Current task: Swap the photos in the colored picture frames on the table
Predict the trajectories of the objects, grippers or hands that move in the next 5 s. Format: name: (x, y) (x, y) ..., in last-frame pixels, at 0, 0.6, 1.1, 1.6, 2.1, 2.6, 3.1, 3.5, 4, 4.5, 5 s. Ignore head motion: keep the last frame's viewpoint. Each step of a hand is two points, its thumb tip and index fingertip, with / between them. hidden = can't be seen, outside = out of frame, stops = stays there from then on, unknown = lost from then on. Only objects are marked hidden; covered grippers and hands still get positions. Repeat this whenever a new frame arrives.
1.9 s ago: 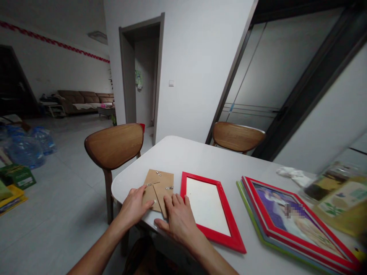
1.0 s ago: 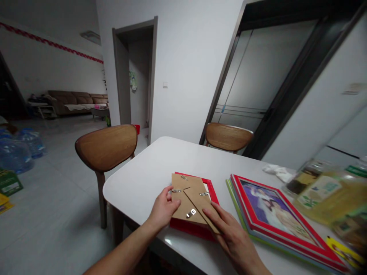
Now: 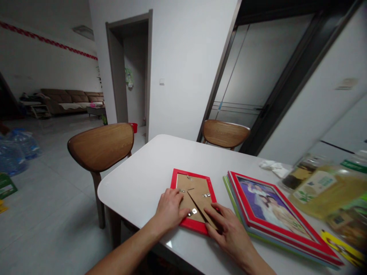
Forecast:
red picture frame: (193, 199) (191, 196) (189, 195) (189, 196) (189, 196) (188, 194) (187, 195) (186, 194) (187, 183) (266, 185) (295, 208)
brown backing board with stand: (194, 197) (191, 195) (190, 193) (190, 195) (188, 193) (190, 193) (189, 197) (188, 196) (187, 184) hidden hidden
photo of couple in red dress and dark suit: hidden hidden hidden hidden hidden hidden hidden hidden hidden (244, 181) (279, 204)
pale blue-white picture frame: (267, 235) (267, 235) (267, 235) (267, 235) (267, 235) (267, 235) (267, 235) (267, 235) (267, 235) (256, 225) (246, 216)
left hand: (189, 210)/(187, 199) (192, 227)/(187, 214) (186, 226)/(183, 214) (185, 227)/(183, 213) (185, 226)/(182, 213) (184, 225)/(181, 214) (184, 227)/(181, 215) (184, 227)/(182, 214) (183, 210)/(177, 206) (243, 194)/(216, 167) (267, 221)/(255, 198)
right hand: (209, 222)/(205, 209) (203, 219)/(199, 208) (191, 221)/(184, 214) (204, 196)/(200, 193) (194, 195)/(189, 190) (178, 189)/(174, 192) (186, 179)/(183, 178) (186, 173)/(188, 175) (210, 185)/(203, 183) (261, 191)/(259, 180) (306, 213)/(299, 203)

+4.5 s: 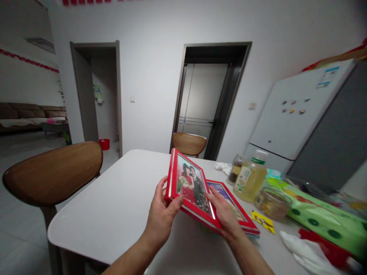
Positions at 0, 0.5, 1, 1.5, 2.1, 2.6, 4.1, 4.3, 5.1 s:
red picture frame: (192, 187) (224, 200) (191, 189) (158, 176) (156, 178) (156, 178) (159, 181) (160, 180) (163, 243)
photo of couple in red dress and dark suit: (192, 186) (223, 199) (191, 189) (160, 175) (160, 175) hidden (160, 180) (162, 181) hidden
red frame with purple wedding photo: (229, 205) (229, 205) (191, 209) (160, 192) (160, 178) stops
green picture frame: (220, 234) (220, 234) (192, 215) (161, 199) (167, 196) (167, 196) (167, 196) hidden hidden
pale blue-white picture frame: (202, 221) (196, 216) (192, 211) (158, 195) stops
left hand: (182, 198)/(169, 179) (214, 216)/(206, 199) (179, 211)/(175, 192) (145, 200)/(143, 181) (139, 185)/(135, 174) (164, 170)/(155, 148) unknown
right hand: (206, 192)/(206, 183) (238, 202)/(235, 196) (207, 197)/(203, 193) (173, 182)/(172, 179) (178, 179)/(184, 170) (167, 172)/(175, 149) (155, 198)/(156, 190) (173, 188)/(178, 174) (180, 223)/(177, 209)

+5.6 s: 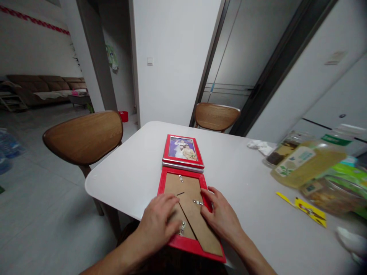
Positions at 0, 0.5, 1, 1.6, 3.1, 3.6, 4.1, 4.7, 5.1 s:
red picture frame: (186, 210) (183, 208) (182, 206) (181, 207) (187, 211) (188, 207) (189, 205) (201, 222) (198, 221)
brown backing board with stand: (186, 209) (182, 207) (179, 204) (178, 207) (186, 208) (181, 192) (131, 200) stops
photo of couple in red dress and dark suit: hidden hidden hidden hidden hidden hidden (190, 203) (199, 215) (191, 205)
left hand: (178, 220)/(181, 201) (164, 202)/(166, 182) (163, 200)/(165, 182) (163, 200)/(165, 182) (170, 204)/(172, 186) (174, 193)/(177, 189) (128, 182)/(130, 185) (174, 216)/(173, 188) (213, 239)/(222, 201)
right hand: (204, 203)/(201, 189) (203, 199)/(199, 193) (190, 185)/(188, 179) (180, 183)/(177, 176) (189, 210)/(187, 199) unknown

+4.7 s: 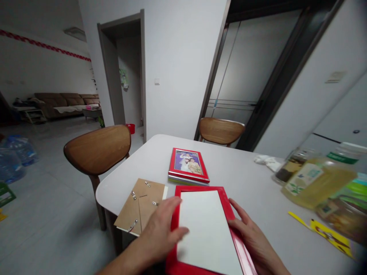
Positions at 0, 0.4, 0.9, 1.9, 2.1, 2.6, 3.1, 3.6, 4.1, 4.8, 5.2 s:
red picture frame: (205, 229) (203, 228) (209, 228) (210, 228) (209, 228) (208, 234) (208, 234) (200, 209) stops
photo of couple in red dress and dark suit: (205, 229) (199, 216) (173, 213) (177, 215) (174, 195) (204, 215) (214, 223) (204, 209) (203, 206) (199, 208) (194, 207)
white backing sheet: (165, 195) (165, 195) (165, 195) (165, 195) (165, 195) (165, 195) (165, 195) (165, 195) (165, 195) (160, 202) (165, 194)
left hand: (181, 228)/(180, 200) (220, 252)/(226, 214) (150, 216)/(152, 199) (170, 242)/(182, 226) (158, 213)/(167, 200) (195, 230)/(197, 210) (196, 270)/(193, 219) (190, 246)/(190, 205) (192, 247)/(193, 209) (148, 251)/(156, 214) (148, 228)/(150, 207)
right hand: (225, 215)/(229, 199) (222, 213)/(228, 194) (230, 216)/(231, 203) (230, 216)/(228, 209) (227, 216)/(223, 206) (225, 207)/(223, 194) (226, 204)/(225, 193) (214, 192)/(210, 183) (213, 191)/(211, 187) (210, 197)/(213, 190) (167, 207)/(165, 198)

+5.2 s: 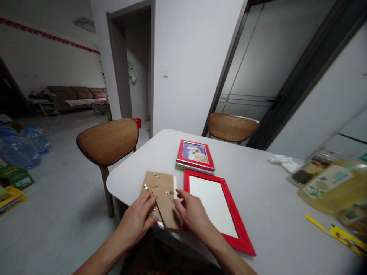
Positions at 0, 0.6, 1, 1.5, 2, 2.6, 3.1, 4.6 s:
red picture frame: (212, 206) (212, 206) (212, 206) (212, 206) (213, 207) (208, 204) (205, 199) (202, 199)
brown backing board with stand: (158, 197) (150, 197) (179, 205) (207, 212) (220, 205) (208, 204) (205, 198) (202, 198)
white backing sheet: (175, 187) (171, 196) (203, 192) hidden hidden hidden hidden hidden
left hand: (156, 218)/(158, 200) (143, 213)/(156, 202) (183, 235)/(192, 211) (195, 199)/(193, 189) (203, 235)/(195, 199) (200, 231)/(195, 203) (201, 236)/(195, 221) (201, 232)/(192, 209)
right hand: (176, 200)/(173, 191) (175, 207)/(172, 198) (195, 198)/(188, 191) (215, 203)/(204, 201) (232, 200)/(225, 190) (214, 193)/(216, 194) (209, 222)/(205, 213) (214, 200)/(212, 202)

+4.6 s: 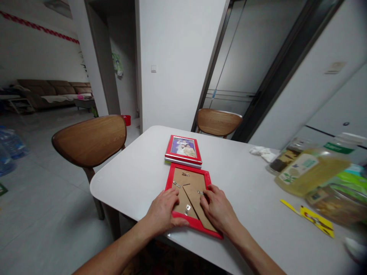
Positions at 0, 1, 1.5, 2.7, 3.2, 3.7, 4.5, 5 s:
red picture frame: (190, 195) (191, 196) (192, 198) (199, 200) (180, 203) (180, 197) (248, 197) (249, 199)
brown backing board with stand: (190, 194) (191, 193) (191, 198) (198, 198) hidden hidden hidden hidden
photo of couple in red dress and dark suit: hidden hidden hidden hidden (183, 200) (180, 196) (248, 196) (249, 198)
left hand: (190, 228)/(181, 206) (188, 234)/(180, 206) (187, 235)/(180, 208) (192, 226)/(181, 194) (173, 177)/(183, 176) (169, 204)/(166, 183) (254, 229)/(231, 185) unknown
right hand: (202, 194)/(201, 196) (178, 187)/(175, 190) (185, 179)/(183, 176) (219, 188)/(219, 182) (182, 186)/(181, 169) (196, 209)/(196, 195) (265, 200)/(261, 197) (190, 166)/(190, 156)

